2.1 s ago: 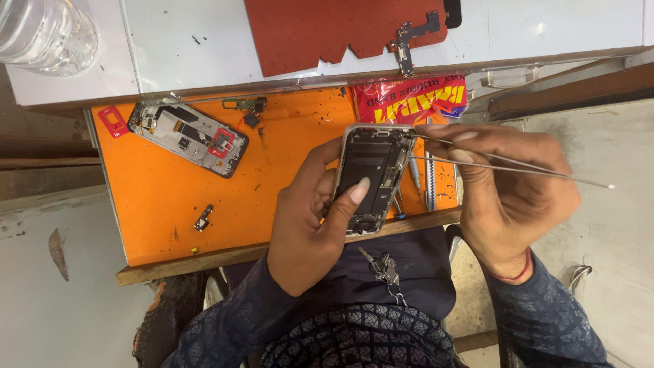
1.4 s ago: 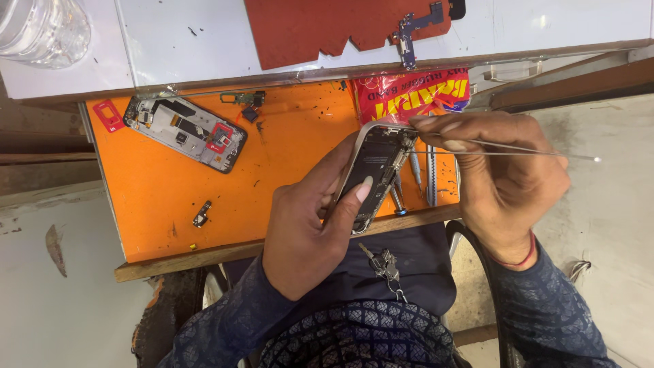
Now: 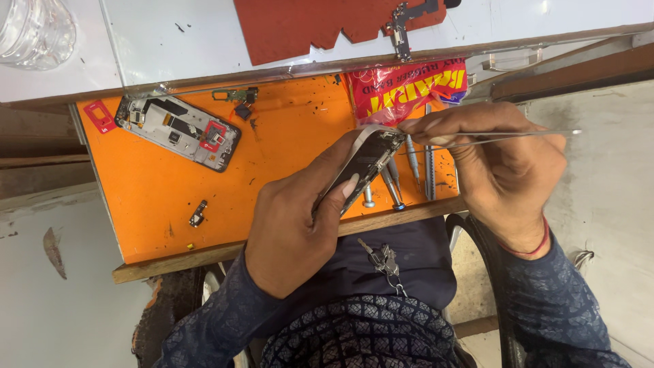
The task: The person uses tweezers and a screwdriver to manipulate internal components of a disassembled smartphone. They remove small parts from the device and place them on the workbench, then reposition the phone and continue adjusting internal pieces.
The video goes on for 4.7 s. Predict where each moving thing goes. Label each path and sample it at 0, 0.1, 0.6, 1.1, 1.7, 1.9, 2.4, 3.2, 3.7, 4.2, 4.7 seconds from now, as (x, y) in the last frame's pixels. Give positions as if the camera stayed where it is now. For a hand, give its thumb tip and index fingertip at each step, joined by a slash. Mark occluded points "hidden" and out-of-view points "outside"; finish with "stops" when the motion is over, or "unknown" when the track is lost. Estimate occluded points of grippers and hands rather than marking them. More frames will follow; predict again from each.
opened silver smartphone with black battery: (360, 172) (360, 172) (359, 173) (357, 172) (357, 177) (359, 178) (357, 186) (351, 178) stops
perforated steel tweezers: (488, 138) (483, 143) (475, 133) (465, 134) (459, 133) (466, 117) (472, 100) (476, 108) (466, 108) (467, 108) (459, 110)
left hand: (345, 185)/(352, 129) (345, 186)/(352, 130) (345, 182)/(357, 134) (343, 182)/(353, 139) (345, 187)/(350, 140) (345, 187)/(354, 138) (345, 189)/(345, 136) (342, 180)/(331, 118) (341, 180)/(334, 121) (340, 177)/(333, 118) (343, 178)/(328, 104)
right hand: (450, 126)/(445, 119) (447, 131)/(441, 129) (437, 129)/(431, 128) (435, 134)/(428, 133) (438, 140)/(426, 136) (436, 137)/(429, 124) (436, 126)/(434, 109) (431, 126)/(438, 113) (437, 124)/(437, 105) (435, 127)/(438, 109) (440, 121)/(435, 107)

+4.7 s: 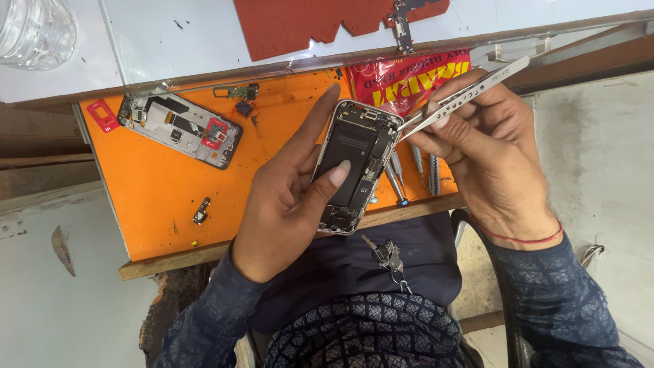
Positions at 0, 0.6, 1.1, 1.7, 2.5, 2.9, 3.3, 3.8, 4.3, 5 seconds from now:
opened silver smartphone with black battery: (353, 168) (350, 167) (350, 166) (346, 160) (328, 152) (334, 155) (338, 157) (343, 159) (348, 159) (340, 156)
perforated steel tweezers: (463, 98) (465, 97) (465, 96) (473, 99) (450, 132) (445, 123) (438, 127) (441, 127) (442, 123) (433, 125)
left hand: (345, 170)/(328, 95) (367, 177)/(351, 116) (359, 171)/(353, 116) (352, 168)/(343, 112) (339, 159)/(321, 102) (344, 161)/(328, 108) (349, 164)/(334, 107) (353, 166)/(340, 109) (354, 170)/(343, 112) (335, 159)/(346, 122)
right hand: (443, 111)/(438, 96) (436, 115)/(433, 93) (436, 114)/(431, 92) (437, 115)/(441, 103) (420, 131)/(418, 118) (426, 125)/(416, 116) (421, 129)/(410, 122) (428, 127)/(420, 130) (442, 118)/(429, 125) (426, 121)/(415, 125)

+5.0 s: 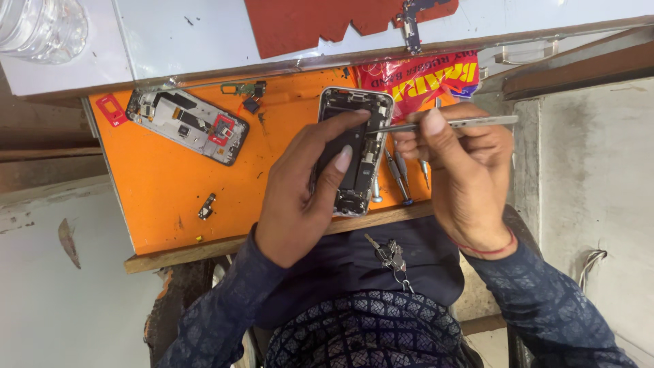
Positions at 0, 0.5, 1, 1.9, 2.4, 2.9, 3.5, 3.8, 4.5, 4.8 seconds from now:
opened silver smartphone with black battery: (349, 152) (325, 157) (328, 156) (329, 153) (327, 151) (325, 151) (326, 153) (326, 153) (320, 151) (317, 151)
perforated steel tweezers: (442, 125) (393, 132) (396, 131) (401, 131) (400, 135) (398, 138) (394, 135) (395, 137) (399, 138) (409, 133)
left hand: (345, 155)/(357, 119) (345, 178)/(328, 136) (350, 190)/(334, 142) (349, 184)/(337, 135) (344, 186)/(334, 133) (344, 188)/(333, 135) (344, 184)/(334, 138) (343, 186)/(335, 138) (337, 184)/(313, 125) (332, 189)/(308, 114)
right hand: (436, 120)/(424, 124) (383, 126)/(372, 130) (384, 125)/(372, 127) (385, 127)/(375, 130) (381, 136)/(374, 132) (381, 137)/(374, 132) (388, 126)/(376, 133) (387, 129)/(374, 134) (374, 142)/(378, 126) (388, 135)/(390, 126)

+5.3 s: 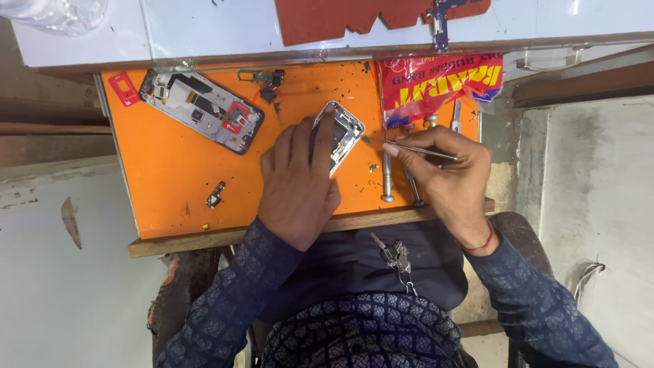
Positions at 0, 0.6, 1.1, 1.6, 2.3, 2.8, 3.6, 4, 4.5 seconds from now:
perforated steel tweezers: (412, 148) (408, 149) (406, 151) (407, 150) (404, 152) (405, 154) stops
left hand: (331, 187)/(325, 114) (336, 174)/(310, 102) (335, 173)/(304, 99) (335, 174)/(301, 94) (340, 174)/(297, 97) (340, 173)/(290, 94) (342, 172)/(287, 94) stops
right hand: (394, 150)/(399, 142) (396, 146)/(399, 138) (392, 150)/(395, 142) (390, 149)/(393, 138) (386, 147)/(388, 138) stops

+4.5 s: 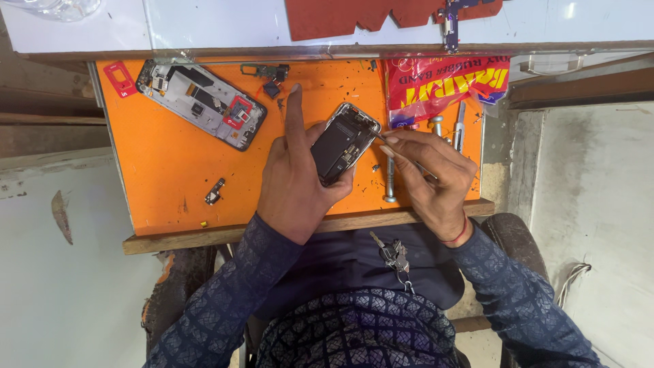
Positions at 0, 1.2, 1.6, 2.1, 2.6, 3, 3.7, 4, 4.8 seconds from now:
opened silver smartphone with black battery: (338, 146) (340, 145) (339, 150) (339, 149) (340, 156) (342, 158) (347, 167) stops
perforated steel tweezers: (408, 156) (450, 151) (451, 162) (396, 181) (394, 181) (395, 180) (395, 174) (388, 163) (390, 164)
left hand: (347, 170)/(294, 88) (342, 176)/(328, 101) (343, 182)/(331, 103) (351, 171)/(327, 111) (329, 153)/(331, 117) (331, 151)/(334, 118) (335, 153)/(336, 116) stops
right hand: (394, 150)/(393, 142) (433, 143)/(447, 142) (445, 148)/(432, 140) (388, 176)/(386, 160) (384, 173)/(382, 155) (385, 173)/(381, 154) (389, 173)/(386, 154) (388, 180)/(381, 156) (389, 175)/(383, 160)

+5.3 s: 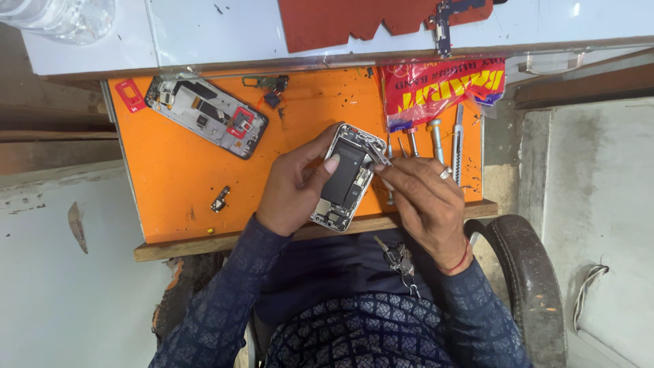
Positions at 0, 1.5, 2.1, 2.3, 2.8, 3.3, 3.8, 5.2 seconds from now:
opened silver smartphone with black battery: (345, 177) (349, 172) (349, 173) (349, 174) (349, 174) (348, 174) (345, 173) (345, 146)
left hand: (335, 162)/(339, 126) (340, 156)/(338, 119) (340, 154)/(342, 119) (339, 155)/(342, 120) (341, 155)/(344, 119) (339, 154)/(342, 118) (336, 153)/(338, 116) (322, 139)/(307, 96)
right hand: (394, 183)/(381, 166) (385, 163)/(391, 154) (386, 161)/(388, 156) (382, 160)/(387, 156) (384, 161)/(390, 156) (383, 161)/(388, 157) (382, 159)/(385, 156) (328, 195)/(376, 129)

